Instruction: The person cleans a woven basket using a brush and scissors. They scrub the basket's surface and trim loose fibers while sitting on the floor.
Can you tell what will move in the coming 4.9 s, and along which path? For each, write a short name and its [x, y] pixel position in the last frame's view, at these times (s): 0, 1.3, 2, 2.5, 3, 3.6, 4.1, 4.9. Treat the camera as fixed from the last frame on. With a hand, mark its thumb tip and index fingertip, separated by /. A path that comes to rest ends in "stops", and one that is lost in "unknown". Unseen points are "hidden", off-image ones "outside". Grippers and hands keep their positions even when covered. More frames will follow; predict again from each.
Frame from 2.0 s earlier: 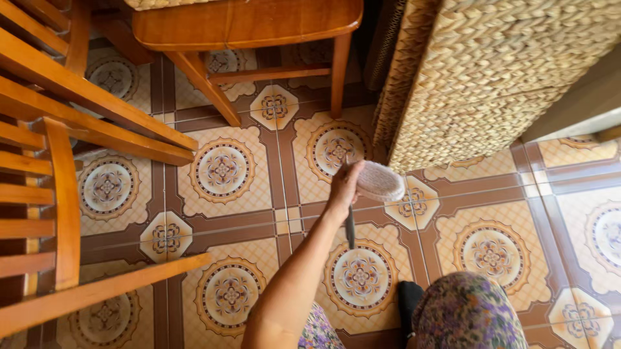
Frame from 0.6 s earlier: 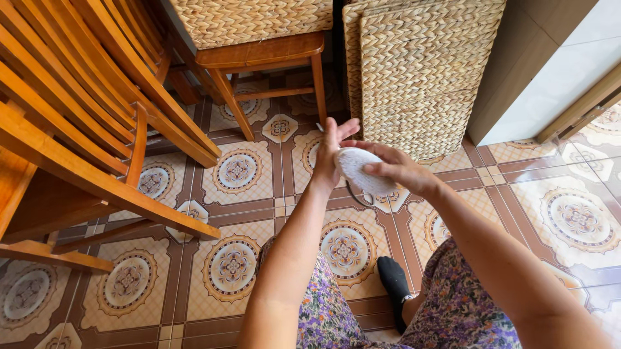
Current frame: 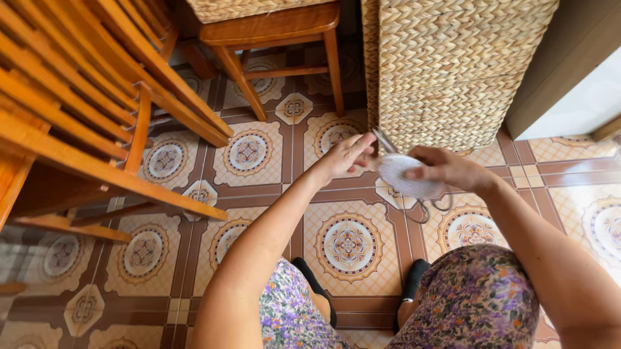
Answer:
white oval scrub brush: [408, 175] [475, 225] [474, 126] [429, 127] [398, 132] [365, 128] [354, 143] [344, 187]
metal scissors with dark handles: [409, 178] [499, 228] [469, 221] stops
flat woven basket panel: [452, 73] [448, 82] [345, 152] [347, 162] [370, 165] [394, 174] [398, 169] [402, 168]
left hand: [365, 137]/[370, 141] [386, 41]/[392, 47] [256, 95]/[268, 90] [260, 100]/[271, 97] [285, 102]/[306, 105] [295, 110]/[324, 108] [316, 110]/[330, 107] [314, 105]/[328, 105]
right hand: [414, 177]/[408, 171] [479, 224]/[480, 227] [491, 139]/[482, 113] [429, 121]/[434, 104] [398, 127]/[414, 109] [345, 149]/[367, 121] [348, 157]/[374, 135] [348, 192]/[363, 168]

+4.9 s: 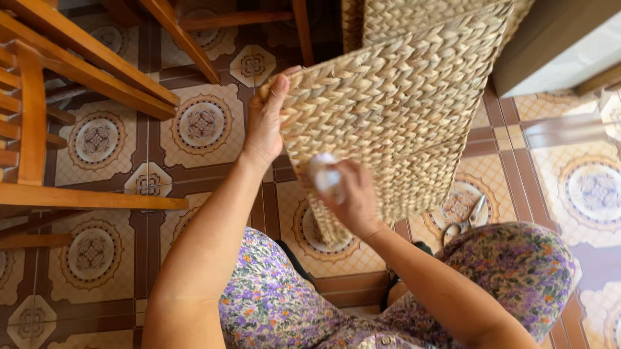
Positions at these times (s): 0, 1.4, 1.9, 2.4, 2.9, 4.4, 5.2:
white oval scrub brush: [326, 177] [457, 58] [473, 76] [479, 82] [436, 110] [364, 111] [390, 89]
flat woven basket panel: [388, 141] [392, 136] [390, 136] [391, 133] [385, 132] [438, 129] [422, 151]
left hand: [280, 80]/[299, 75] [294, 91]/[301, 76] [290, 92]/[298, 78] [288, 89]/[297, 76] [290, 86]/[298, 73] [311, 54]/[350, 57] [305, 57]/[348, 59]
right hand: [332, 181]/[348, 154] [460, 59]/[519, 19] [453, 81]/[505, 49] [439, 102]/[486, 71] [428, 115]/[470, 83] [357, 134]/[398, 85] [359, 117]/[397, 66]

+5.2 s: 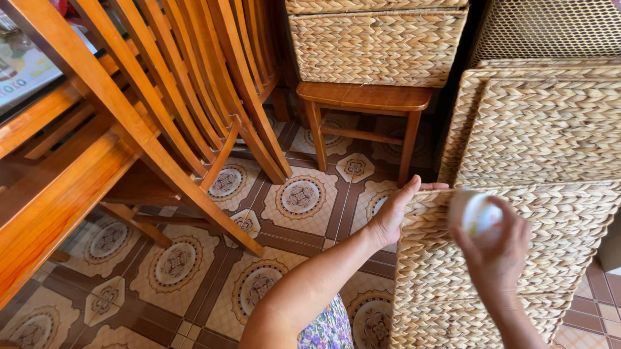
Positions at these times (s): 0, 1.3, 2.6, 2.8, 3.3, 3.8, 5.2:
white oval scrub brush: [477, 217] [461, 222] [425, 243] [474, 229] [426, 255] [415, 264] [525, 241]
flat woven basket panel: [500, 276] [504, 260] [496, 257] [489, 260] [485, 255] [481, 253] [450, 250]
left hand: [416, 176]/[446, 187] [417, 177]/[455, 189] [419, 176]/[452, 184] [420, 182]/[448, 183] [423, 190]/[441, 180] [418, 191]/[437, 179] [379, 184]/[399, 175]
right hand: [446, 230]/[487, 202] [443, 241]/[483, 215] [420, 256]/[454, 227] [442, 238]/[484, 216] [420, 267]/[452, 238] [412, 277]/[441, 250] [507, 243]/[555, 233]

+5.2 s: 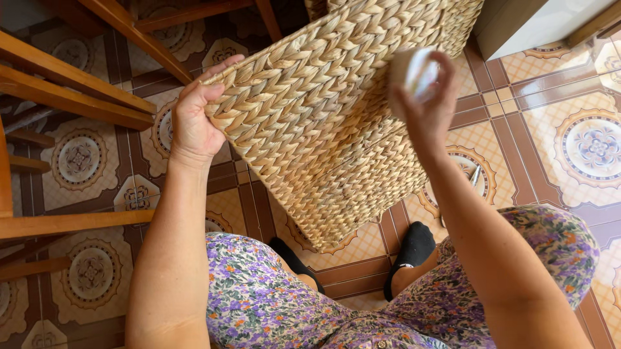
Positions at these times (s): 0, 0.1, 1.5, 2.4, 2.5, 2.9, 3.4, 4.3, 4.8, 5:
white oval scrub brush: [413, 76] [425, 76] [421, 90] [372, 120] [314, 162] [347, 133] [367, 131] [439, 98] [448, 118] [458, 130]
flat woven basket panel: [340, 131] [343, 128] [341, 128] [339, 132] [340, 135] [339, 134] [336, 137] [344, 138] [357, 149] [358, 159]
left hand: [220, 88]/[241, 60] [216, 88]/[237, 60] [219, 94]/[240, 65] [234, 79]/[252, 50] [240, 70]/[257, 44] [240, 68]/[255, 47] [240, 70]/[253, 55] [232, 63]/[248, 43] [232, 53]/[248, 39] [227, 49]/[239, 37]
right hand: [397, 87]/[439, 51] [397, 81]/[440, 49] [400, 102]/[440, 76] [351, 134]/[385, 96] [308, 182]/[333, 139] [326, 150]/[355, 109] [350, 145]/[382, 112] [441, 94]/[451, 83] [456, 107]/[457, 100] [466, 115]/[467, 106]

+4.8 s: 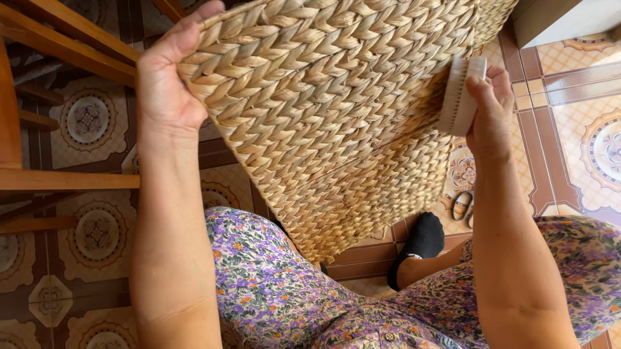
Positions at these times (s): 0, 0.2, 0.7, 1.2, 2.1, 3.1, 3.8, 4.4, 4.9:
white oval scrub brush: [463, 95] [472, 110] [471, 140] [471, 139] [482, 135] [471, 131] [412, 168] [367, 179] [305, 197]
flat woven basket panel: [344, 136] [349, 146] [355, 156] [355, 158] [332, 167] [329, 164] [331, 170] [330, 166] [339, 163]
left hand: [194, 32]/[212, 14] [190, 28]/[204, 12] [196, 28]/[205, 14] [191, 46]/[226, 43] [202, 63]/[232, 46] [201, 69]/[232, 51] [203, 68]/[232, 48] [200, 67]/[234, 47] [209, 65]/[238, 52]
right hand: [472, 82]/[476, 72] [482, 92]/[486, 80] [491, 125]/[488, 111] [492, 124]/[485, 111] [495, 124]/[504, 116] [446, 123]/[490, 113] [396, 171]/[435, 157] [355, 185]/[393, 166] [297, 207]/[330, 180]

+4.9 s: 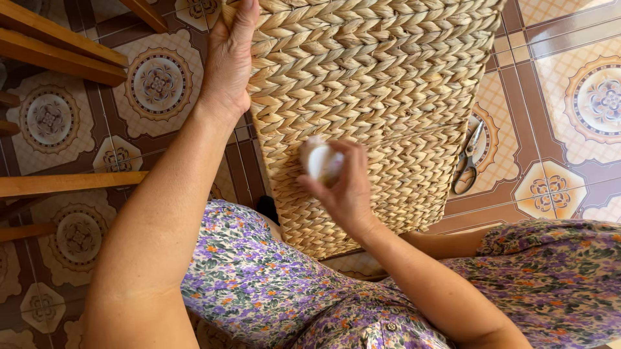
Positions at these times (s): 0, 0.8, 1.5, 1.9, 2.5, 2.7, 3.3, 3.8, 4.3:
white oval scrub brush: [321, 163] [361, 141] [464, 105] [438, 70] [485, 127] [496, 108] [473, 110] outside outside
flat woven basket panel: [367, 121] [368, 117] [364, 125] [365, 116] [337, 86] [310, 73] [304, 85] outside outside
left hand: [245, 8]/[265, 2] [243, 4]/outside outside/[271, 1] outside outside outside [88, 18]/[143, 30] outside outside
right hand: [313, 174]/[347, 145] [345, 153]/[382, 125] [437, 91]/[481, 80] [421, 76]/[466, 53] [514, 102]/[484, 90] [528, 92]/[504, 80] [490, 82]/[491, 72] outside outside

